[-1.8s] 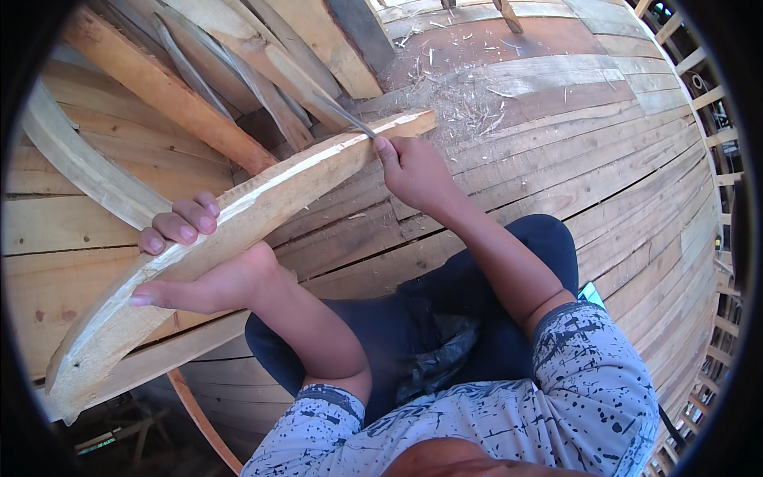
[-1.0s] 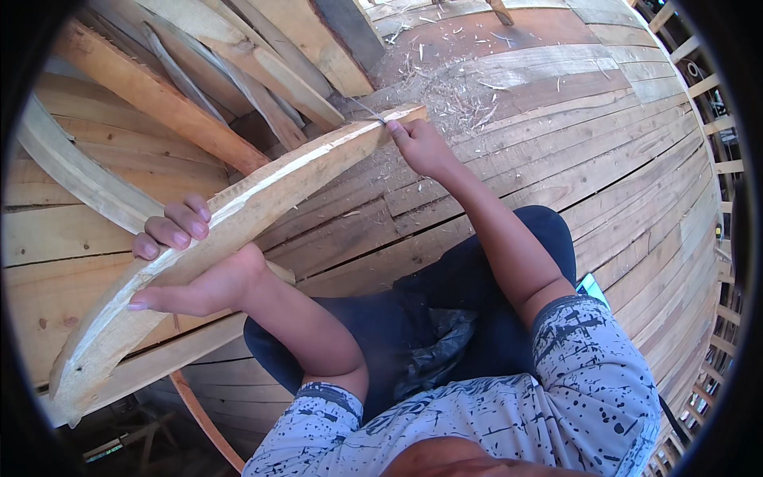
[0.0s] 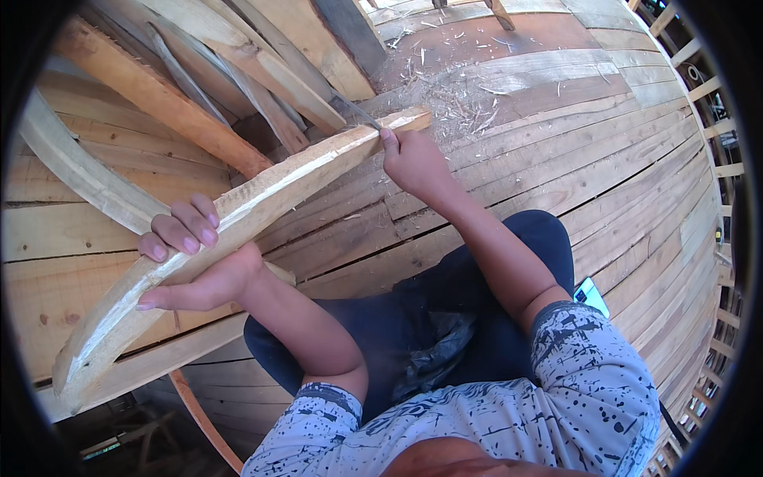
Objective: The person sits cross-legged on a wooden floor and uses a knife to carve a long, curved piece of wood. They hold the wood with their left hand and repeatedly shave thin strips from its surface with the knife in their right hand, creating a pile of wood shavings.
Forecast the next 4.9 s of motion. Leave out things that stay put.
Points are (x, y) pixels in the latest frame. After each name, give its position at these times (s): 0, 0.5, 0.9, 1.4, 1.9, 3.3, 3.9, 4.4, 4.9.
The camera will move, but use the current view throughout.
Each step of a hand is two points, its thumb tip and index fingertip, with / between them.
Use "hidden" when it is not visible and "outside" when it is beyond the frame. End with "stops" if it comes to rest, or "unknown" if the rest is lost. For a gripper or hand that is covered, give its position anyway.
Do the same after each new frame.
long curved piece of wood: (238, 217) (237, 219) (225, 217) (224, 238) (192, 144) (207, 205) (216, 205) (219, 205) (224, 206)
carving knife: (374, 124) (369, 124) (369, 121) (358, 146) (354, 129) (394, 146) (395, 108) (358, 150) (359, 152)
left hand: (138, 323)/(159, 251) (134, 314)/(160, 250) (132, 300)/(158, 236) (142, 354)/(130, 251) (332, 163)/(247, 106) (237, 180)/(243, 160) (218, 197)/(227, 167) (223, 197)/(228, 167) (236, 204)/(240, 167)
right hand: (386, 131)/(395, 155) (384, 131)/(395, 148) (382, 131)/(399, 141) (360, 170)/(370, 132) (356, 174)/(372, 135) (397, 144)/(409, 160) (380, 125)/(386, 147) (373, 142)/(376, 171) (363, 152)/(388, 183)

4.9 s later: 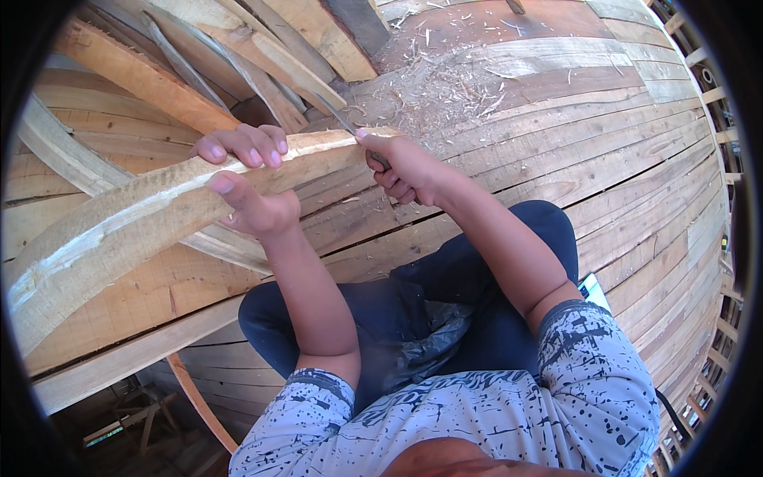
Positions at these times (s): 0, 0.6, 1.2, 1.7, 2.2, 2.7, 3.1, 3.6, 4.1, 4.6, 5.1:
carving knife: (356, 134) (370, 137) (437, 68) (387, 109) (375, 131) (368, 131) (372, 127) (368, 133) (348, 134) (364, 119) (350, 137)
left hand: (214, 192)/(223, 153) (221, 192)/(227, 151) (199, 184)/(210, 153) (187, 176)/(201, 156) (196, 154)/(213, 152) (196, 154)/(211, 146) (192, 155)/(207, 145) (177, 160)/(197, 160) (198, 163)/(211, 145) (191, 164)/(206, 149) (194, 163)/(205, 147)
right hand: (360, 134)/(386, 166) (368, 129)/(394, 161) (427, 82)/(430, 86) (388, 118)/(394, 133) (376, 135)/(385, 157) (369, 135)/(379, 153) (373, 123)/(380, 148) (371, 137)/(380, 157) (354, 137)/(365, 160) (378, 124)/(391, 136) (361, 148)/(374, 160)

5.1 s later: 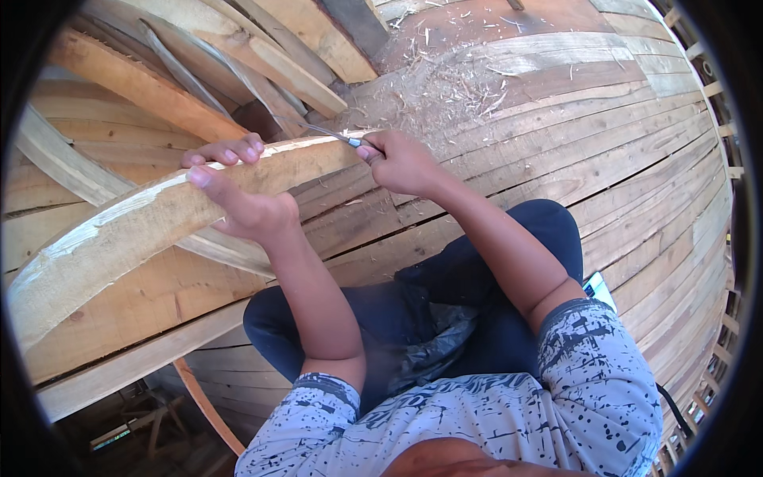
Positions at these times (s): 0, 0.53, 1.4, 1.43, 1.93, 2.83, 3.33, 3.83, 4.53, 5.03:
carving knife: (351, 141) (377, 113) (351, 132) (351, 132) (366, 137) (390, 102) (365, 117) (353, 134) (366, 138) (395, 106)
left hand: (192, 174)/(203, 157) (190, 175)/(202, 156) (204, 177)/(214, 155) (204, 178)/(213, 155) (211, 184)/(218, 156) (203, 180)/(209, 156) (198, 178)/(207, 155) (201, 179)/(210, 157) (208, 177)/(214, 155) (198, 180)/(207, 158)
right hand: (362, 151)/(375, 163) (384, 121)/(385, 132) (358, 131)/(382, 162) (356, 132)/(383, 163) (361, 129)/(387, 162) (377, 116)/(391, 127) (370, 127)/(382, 136) (356, 137)/(381, 159) (366, 127)/(383, 158) (395, 97)/(405, 126)

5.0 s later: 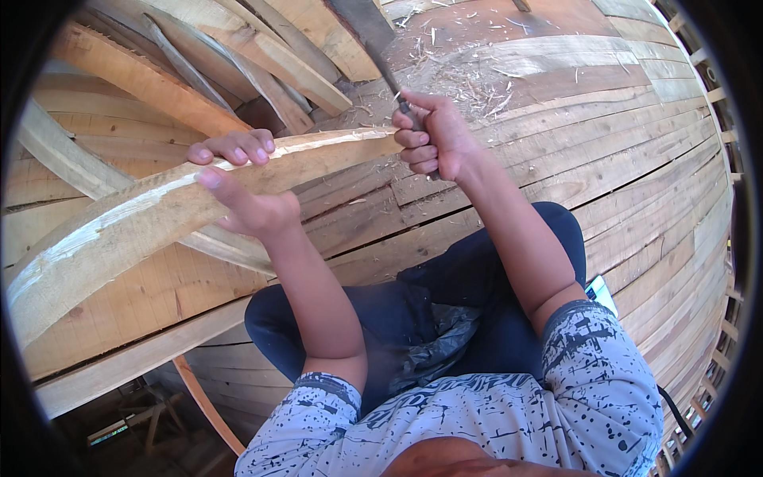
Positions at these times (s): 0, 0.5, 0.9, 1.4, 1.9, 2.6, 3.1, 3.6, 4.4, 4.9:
carving knife: (402, 105) (389, 111) (358, 130) (359, 133) (383, 118) (372, 122) (365, 134) (361, 135) (366, 141) (401, 109)
right hand: (402, 96)/(412, 125) (392, 125)/(397, 127) (365, 137)/(383, 152) (359, 132)/(376, 162) (381, 115)/(389, 143) (364, 132)/(387, 143) (377, 139)/(381, 149) (367, 140)/(373, 159) (364, 133)/(383, 159) (388, 113)/(402, 129)

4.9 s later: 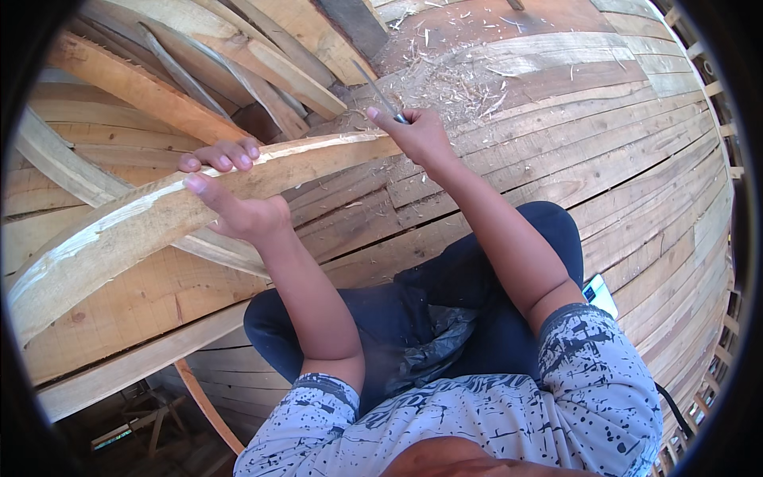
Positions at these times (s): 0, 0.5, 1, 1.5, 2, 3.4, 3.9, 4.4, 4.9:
carving knife: (393, 112) (383, 114) (351, 137) (345, 133) (366, 145) (369, 146) (375, 116) (403, 90) (378, 138)
left hand: (188, 183)/(197, 164) (192, 184)/(201, 163) (193, 184)/(202, 163) (199, 184)/(206, 162) (204, 184)/(210, 161) (214, 193)/(219, 162) (190, 186)/(199, 163) (187, 182)/(198, 161) (179, 179)/(193, 171)
right hand: (381, 117)/(395, 132) (386, 130)/(392, 124) (357, 138)/(369, 153) (349, 137)/(379, 168) (355, 132)/(389, 161) (359, 134)/(390, 160) (373, 114)/(393, 146) (404, 105)/(407, 107) (376, 143)/(388, 158)

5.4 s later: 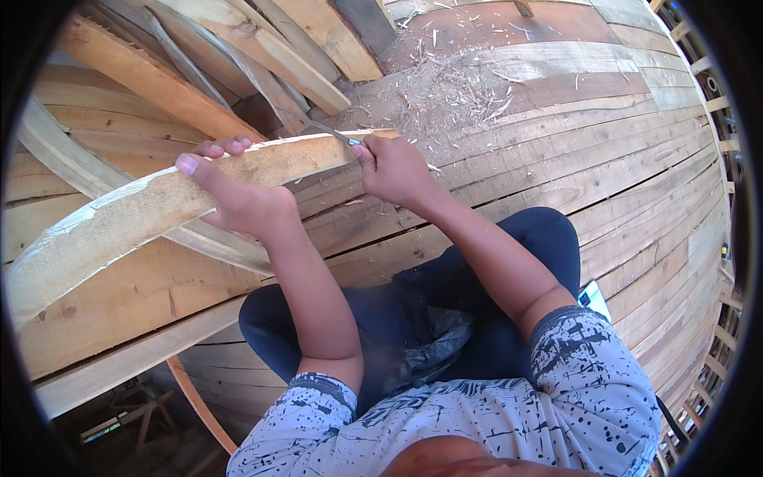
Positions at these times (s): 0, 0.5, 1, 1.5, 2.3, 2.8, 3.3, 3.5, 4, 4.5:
long curved piece of wood: (191, 191) (180, 194) (180, 251) (172, 263) (141, 246) (140, 252) (143, 215) (143, 187) (149, 190) (143, 214)
carving knife: (348, 141) (351, 141) (354, 144) (339, 148) (385, 137) (336, 142) (361, 133) (403, 137) (382, 134) (372, 132)
left hand: (184, 155)/(189, 157) (166, 207)/(143, 171) (177, 226)/(166, 201) (186, 241)/(170, 203) (210, 225)/(195, 185) (207, 228)/(193, 190) (202, 181)/(197, 142) (207, 172)/(203, 132) (212, 174)/(211, 136) (202, 186)/(198, 151)
right hand: (354, 149)/(369, 162) (362, 150)/(375, 162) (364, 155)/(376, 173) (360, 158)/(371, 171) (381, 145)/(388, 161) (365, 154)/(376, 166) (376, 144)/(385, 157) (395, 138)/(399, 152) (384, 143)/(391, 156) (378, 147)/(384, 149)

